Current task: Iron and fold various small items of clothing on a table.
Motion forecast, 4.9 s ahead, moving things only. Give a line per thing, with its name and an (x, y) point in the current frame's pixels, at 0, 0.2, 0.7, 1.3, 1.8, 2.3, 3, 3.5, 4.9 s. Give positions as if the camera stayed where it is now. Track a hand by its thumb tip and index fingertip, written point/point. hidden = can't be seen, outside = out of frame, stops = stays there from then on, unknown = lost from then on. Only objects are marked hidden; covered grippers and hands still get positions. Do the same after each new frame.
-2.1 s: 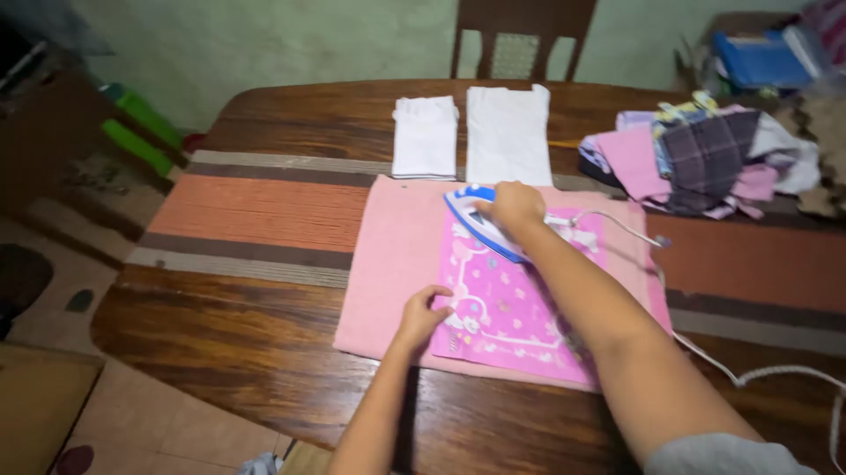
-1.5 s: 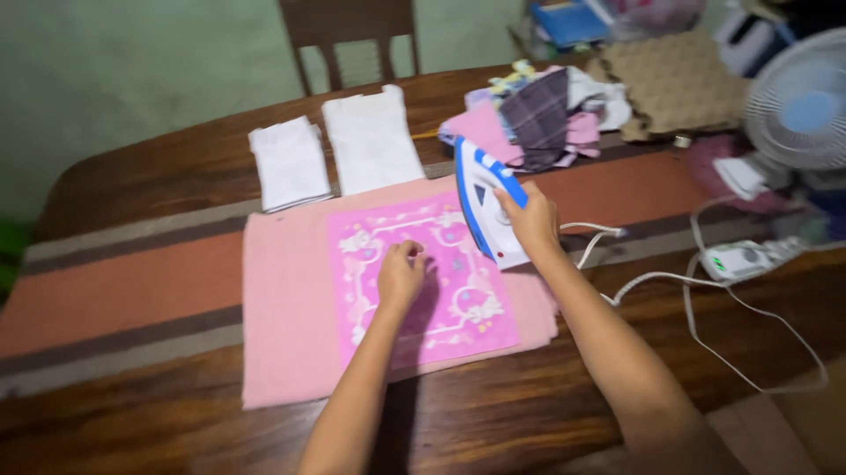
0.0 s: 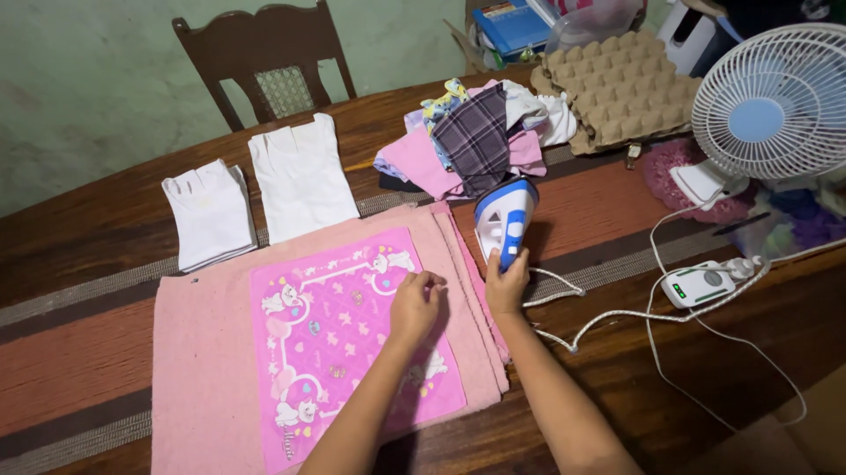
pink cartoon-print handkerchief: (354, 346) (354, 346) (354, 346) (364, 334) (321, 282) (261, 211) (333, 328) (351, 338) (352, 344)
left hand: (437, 286)/(440, 283) (424, 285)/(428, 280) (279, 297)/(265, 286) (260, 286)/(248, 287) (199, 240)/(206, 245) (116, 270)/(128, 264) (266, 438)/(258, 431) (268, 468)/(281, 465) (416, 353)/(416, 348)
right hand: (494, 250)/(507, 248) (491, 249)/(529, 243) (398, 235)/(398, 221) (386, 242)/(398, 235) (361, 171)/(370, 161) (369, 165)/(375, 162) (430, 345)/(420, 335) (461, 362)/(448, 373) (489, 247)/(528, 241)

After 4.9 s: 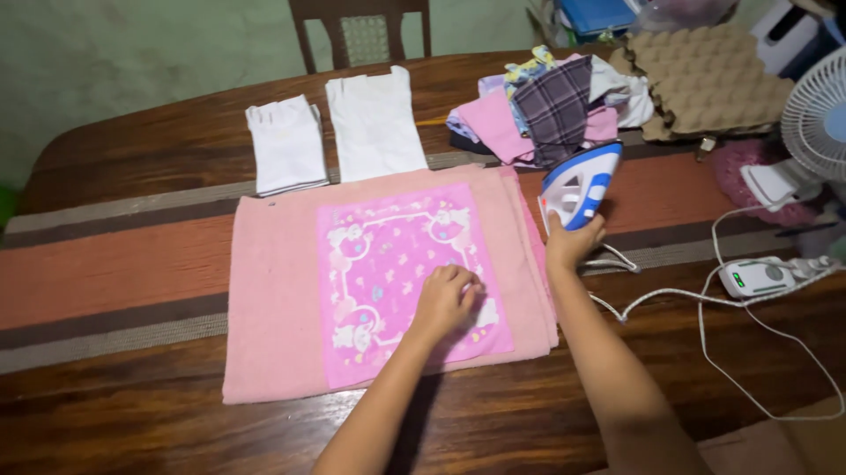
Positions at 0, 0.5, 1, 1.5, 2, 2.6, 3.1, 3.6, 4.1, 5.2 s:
blue and white iron: (578, 189) (563, 145) (450, 276) (423, 219) (402, 245) (345, 242) (368, 292) (427, 249) (450, 334) (363, 344)
left hand: (474, 288)/(474, 285) (447, 272)/(448, 268) (362, 276)/(345, 258) (353, 284)/(323, 269) (324, 268)/(305, 267) (280, 279)/(302, 297) (287, 281)/(292, 293) (324, 279)/(317, 285) (324, 280)/(316, 286) (283, 311)/(296, 308)
right hand: (550, 211)/(589, 210) (558, 178)/(578, 166) (437, 254)/(448, 241) (407, 202)/(424, 190) (386, 248)/(402, 225) (329, 247)/(346, 225) (349, 299)/(367, 270) (407, 250)/(428, 233) (441, 341)/(459, 313) (342, 353)/(371, 319)

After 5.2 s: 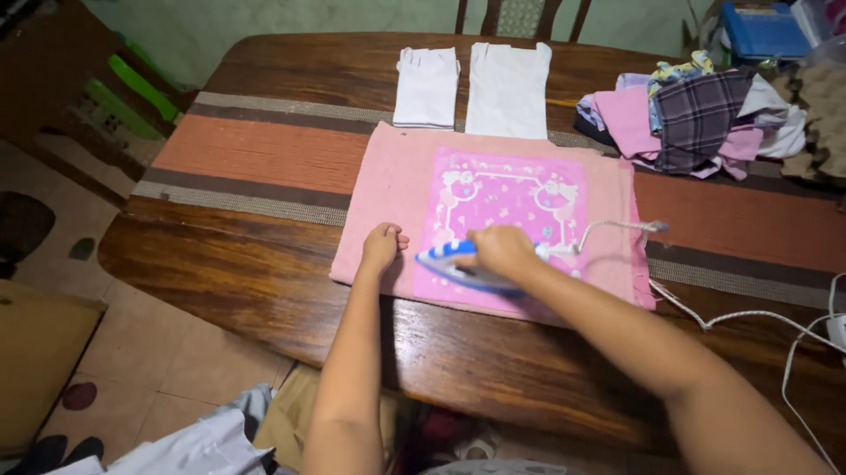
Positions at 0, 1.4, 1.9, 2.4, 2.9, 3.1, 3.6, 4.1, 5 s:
blue and white iron: (472, 265) (703, 173) (713, 189) stops
pink cartoon-print handkerchief: (502, 227) (502, 227) (502, 227) (502, 227) (520, 219) (522, 220) (521, 203) (517, 192) (514, 181)
left hand: (393, 228)/(403, 230) (496, 265)/(501, 241) (482, 295)/(488, 256) (480, 280)/(485, 260) (441, 295)/(458, 263) (437, 286)/(455, 264) (437, 233)/(442, 230) (447, 153)/(446, 157) (452, 137)/(444, 136)
right hand: (450, 267)/(479, 251) (687, 198)/(716, 191) (685, 208)/(728, 209) (580, 285)/(595, 262) (591, 302)/(575, 274) (598, 298)/(580, 281) (609, 251)/(605, 250) (597, 170)/(603, 175) (582, 150)/(596, 145)

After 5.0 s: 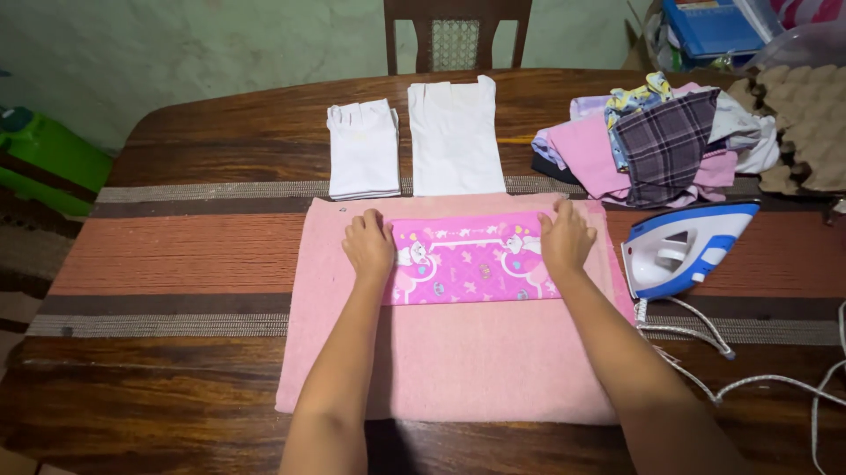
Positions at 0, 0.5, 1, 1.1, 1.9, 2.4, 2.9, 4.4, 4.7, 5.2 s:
pink cartoon-print handkerchief: (471, 259) (474, 259) (474, 259) (474, 259) (462, 260) (431, 264) stops
left hand: (390, 222)/(382, 221) (454, 264)/(439, 235) (419, 261)/(395, 231) (434, 262)/(412, 231) (533, 282)/(534, 265) (408, 292)/(406, 288) (387, 291)/(385, 297) (404, 262)/(392, 230) (383, 284)/(393, 264) (392, 309)/(401, 293)
right hand: (542, 215)/(556, 207) (469, 261)/(482, 231) (522, 258)/(539, 227) (533, 247)/(552, 220) (526, 208)/(536, 198) (413, 219)/(415, 222) (387, 223)/(394, 222) (439, 252)/(451, 218) (480, 272)/(463, 244) (475, 297)/(455, 282)

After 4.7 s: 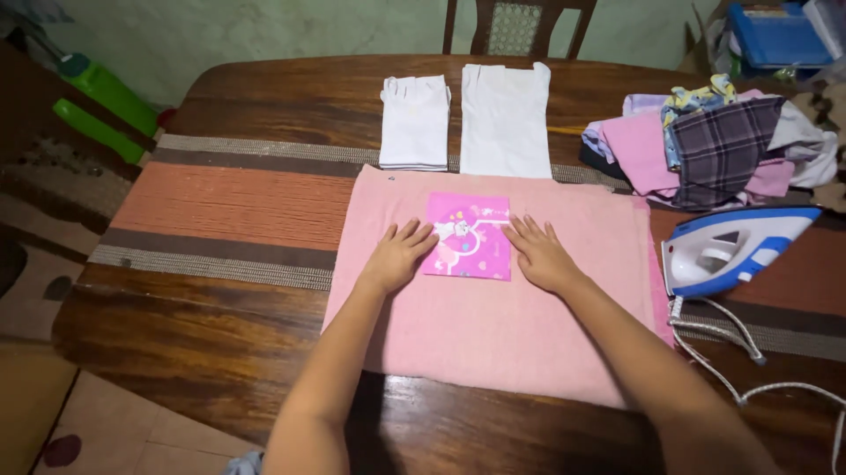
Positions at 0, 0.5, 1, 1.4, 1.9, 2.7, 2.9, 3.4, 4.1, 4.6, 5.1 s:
pink cartoon-print handkerchief: (468, 236) (470, 241) (474, 260) (479, 240) (472, 240) (475, 236) (487, 239) (487, 235) (370, 170) (369, 144) (355, 140)
left hand: (423, 253)/(435, 235) (430, 277)/(440, 263) (441, 288)/(439, 281) (442, 219)/(436, 226) (439, 216)/(428, 220) (462, 246)/(450, 213) (466, 238)/(464, 214) (490, 233)/(492, 223) (363, 164)/(367, 160) (351, 142)/(346, 130) (328, 136)/(319, 120)
right hand: (518, 254)/(504, 224) (512, 276)/(494, 259) (516, 296)/(505, 282) (510, 227)/(518, 237) (507, 224)/(518, 232) (485, 233)/(503, 206) (493, 236)/(503, 219) (512, 190)/(521, 171) (381, 162)/(382, 163) (374, 131)/(376, 132) (363, 124)/(366, 129)

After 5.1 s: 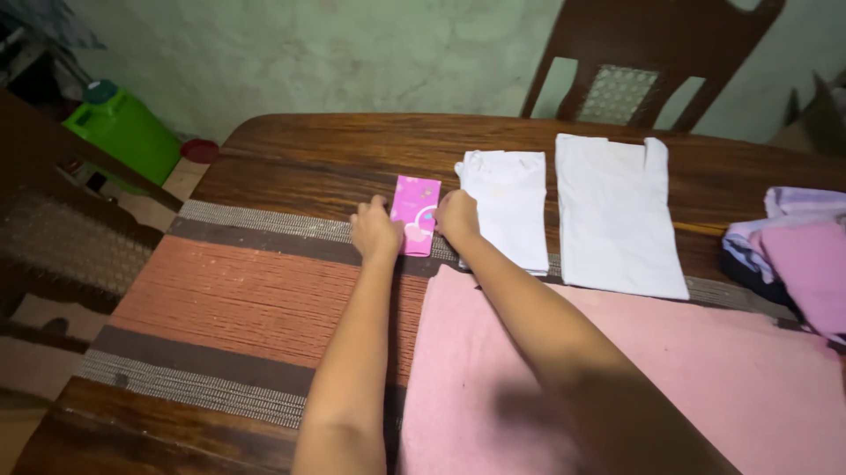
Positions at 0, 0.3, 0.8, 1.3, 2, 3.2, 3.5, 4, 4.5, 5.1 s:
purple plaid handkerchief: outside outside outside outside outside outside (783, 315) (690, 306) (715, 349) outside
left hand: (395, 223)/(384, 202) (433, 220)/(428, 206) (625, 250)/(628, 239) outside outside outside (772, 263)/(811, 245) (616, 309)/(603, 302) (678, 369)/(657, 352) (694, 433)/(666, 400)
right hand: (436, 208)/(439, 213) (463, 210)/(463, 212) (661, 266)/(661, 262) (822, 343)/outside outside outside outside outside outside outside

